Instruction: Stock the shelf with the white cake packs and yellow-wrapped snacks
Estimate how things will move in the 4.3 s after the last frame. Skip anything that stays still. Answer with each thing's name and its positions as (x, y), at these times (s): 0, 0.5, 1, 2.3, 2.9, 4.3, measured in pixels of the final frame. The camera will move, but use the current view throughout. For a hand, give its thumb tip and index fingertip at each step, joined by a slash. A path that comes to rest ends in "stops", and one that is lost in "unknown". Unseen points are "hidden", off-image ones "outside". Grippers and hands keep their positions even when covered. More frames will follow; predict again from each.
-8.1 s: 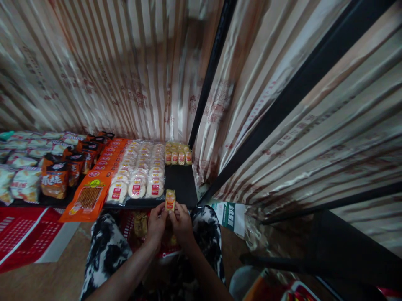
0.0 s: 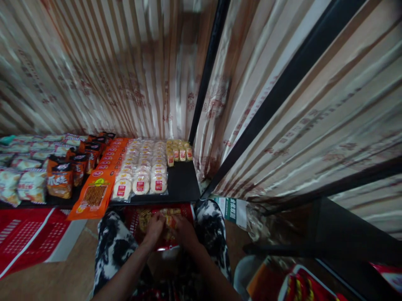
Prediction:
yellow-wrapped snack with red label: (170, 220) (178, 212) (180, 199) (181, 173) (181, 165) (178, 159)
left hand: (164, 217)/(164, 219) (172, 207)/(173, 208) (173, 205)/(176, 204) (182, 181)/(183, 179) (181, 172)/(183, 169) (180, 169)/(180, 165)
right hand: (172, 229)/(170, 216) (177, 218)/(176, 209) (179, 204)/(182, 198) (184, 182)/(183, 174) (183, 173)/(183, 165) (180, 170)/(180, 161)

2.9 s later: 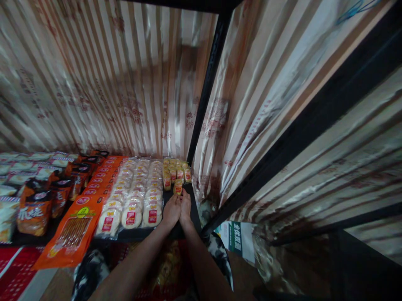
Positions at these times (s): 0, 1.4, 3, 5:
left hand: (178, 199)/(180, 194) (176, 195)/(177, 189) (182, 239)/(186, 229) (150, 261)/(153, 261)
right hand: (180, 198)/(180, 188) (177, 195)/(176, 183) (174, 236)/(168, 229) unknown

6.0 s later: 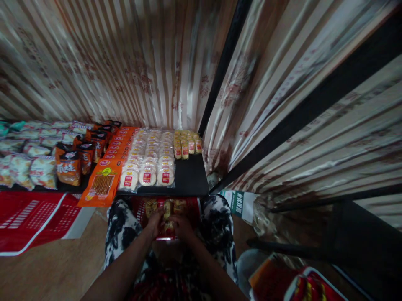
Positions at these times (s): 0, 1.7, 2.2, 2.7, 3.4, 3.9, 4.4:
yellow-wrapped snack with red label: (168, 217) (178, 212) (175, 218) (177, 211) (188, 182) (193, 174) (195, 165)
left hand: (165, 210)/(164, 208) (178, 207)/(179, 212) (178, 211)/(180, 209) (178, 201)/(182, 208) (188, 189)/(189, 187) (190, 182)/(191, 177) (195, 172)/(194, 166)
right hand: (174, 224)/(167, 220) (179, 223)/(173, 226) (184, 220)/(176, 208) (181, 218)/(179, 205) (189, 190)/(191, 180) (193, 183)/(195, 171) (194, 171)/(197, 163)

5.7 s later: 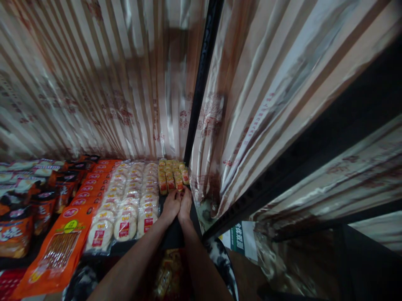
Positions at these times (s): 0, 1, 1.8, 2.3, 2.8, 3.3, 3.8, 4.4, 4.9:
left hand: (179, 194)/(179, 190) (179, 197)/(181, 191) (178, 197)/(181, 191) (178, 203)/(183, 198) (167, 215)/(172, 205) (146, 220)/(149, 207) (132, 220)/(129, 204) (116, 216)/(115, 200) (79, 200)/(78, 188)
right hand: (182, 195)/(182, 186) (181, 197)/(178, 185) (180, 197)/(179, 185) (180, 200)/(179, 190) (171, 210)/(169, 198) (156, 201)/(159, 193) (130, 192)/(131, 181) (115, 186)/(119, 177) (72, 178)/(85, 172)

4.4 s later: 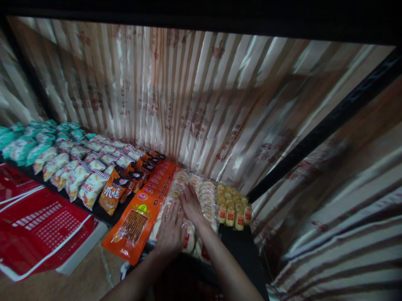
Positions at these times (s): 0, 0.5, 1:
left hand: (182, 224)/(183, 208) (153, 191)/(152, 180) (152, 187)/(151, 180)
right hand: (182, 193)/(184, 185) (152, 170)/(157, 168) (151, 163)/(153, 159)

